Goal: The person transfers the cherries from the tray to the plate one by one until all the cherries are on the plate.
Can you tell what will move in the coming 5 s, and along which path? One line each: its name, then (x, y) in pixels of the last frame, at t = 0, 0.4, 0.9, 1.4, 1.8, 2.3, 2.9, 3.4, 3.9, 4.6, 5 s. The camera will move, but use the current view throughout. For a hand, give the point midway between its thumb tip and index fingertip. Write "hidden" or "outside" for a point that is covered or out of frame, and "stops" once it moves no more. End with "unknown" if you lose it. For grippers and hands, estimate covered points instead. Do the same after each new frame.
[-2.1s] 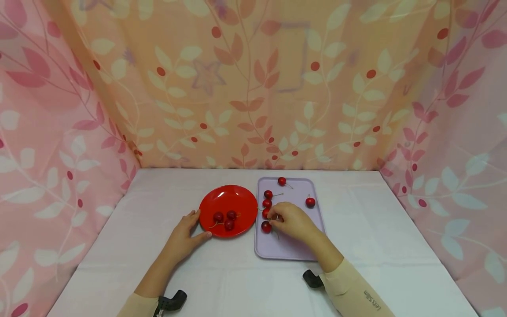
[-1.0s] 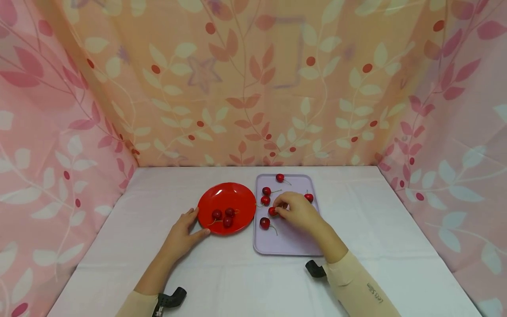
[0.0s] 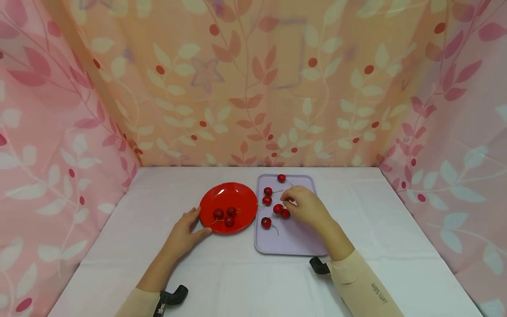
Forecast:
red cherry: (278, 209) (276, 206) (276, 203) (262, 203) (253, 200) (242, 210) (236, 217) stops
right hand: (283, 203) (283, 199) (280, 197) (267, 195) (256, 192) (244, 203) (237, 208) (232, 214) (240, 214) (265, 225) (271, 227)

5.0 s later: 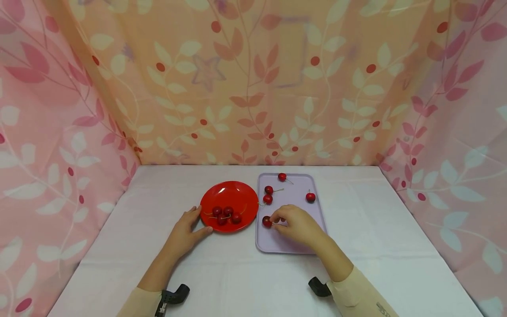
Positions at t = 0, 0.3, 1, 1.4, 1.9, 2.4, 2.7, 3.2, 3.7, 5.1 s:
dark red cherry: (267, 222) (267, 222) (266, 222) (267, 222) (266, 222) (266, 232) (265, 234) (265, 233) (262, 222) (238, 211)
right hand: (273, 226) (273, 230) (275, 230) (275, 231) (275, 230) (276, 229) (276, 227) (273, 223) (269, 212) (241, 198)

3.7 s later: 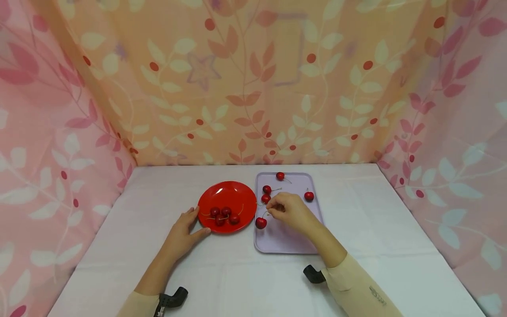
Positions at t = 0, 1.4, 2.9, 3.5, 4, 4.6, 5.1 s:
dark red cherry: (261, 223) (236, 212) stops
right hand: (268, 212) (239, 199) (259, 195) (257, 199) (257, 206) (257, 206) (263, 199)

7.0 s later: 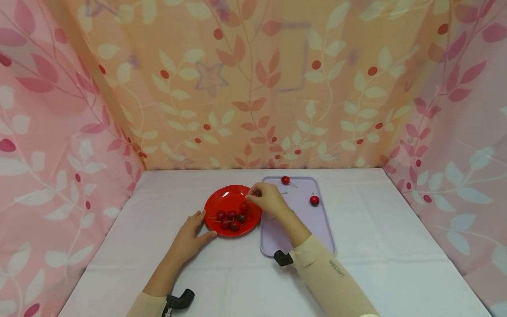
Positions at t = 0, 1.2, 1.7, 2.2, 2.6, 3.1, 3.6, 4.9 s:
right hand: (246, 198) (245, 208) (255, 209) (277, 210) (280, 215) (280, 215) (279, 218) (282, 212)

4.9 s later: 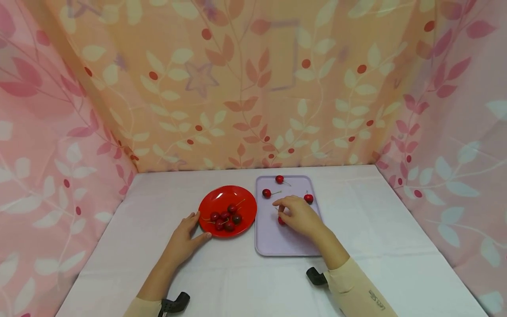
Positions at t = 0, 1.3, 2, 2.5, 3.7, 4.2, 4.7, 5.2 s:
red cherry: (282, 220) (273, 210) (272, 212) (271, 213) (241, 207) (239, 209) stops
right hand: (276, 211) (282, 206) (281, 207) (275, 204) (246, 199) (242, 202) (242, 206) (247, 206)

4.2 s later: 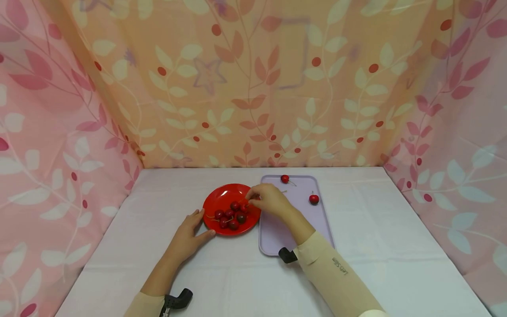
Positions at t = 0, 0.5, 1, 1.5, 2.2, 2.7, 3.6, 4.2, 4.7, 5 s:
right hand: (247, 201) (247, 205) (252, 205) (263, 200) (282, 191) (286, 190) (284, 194) stops

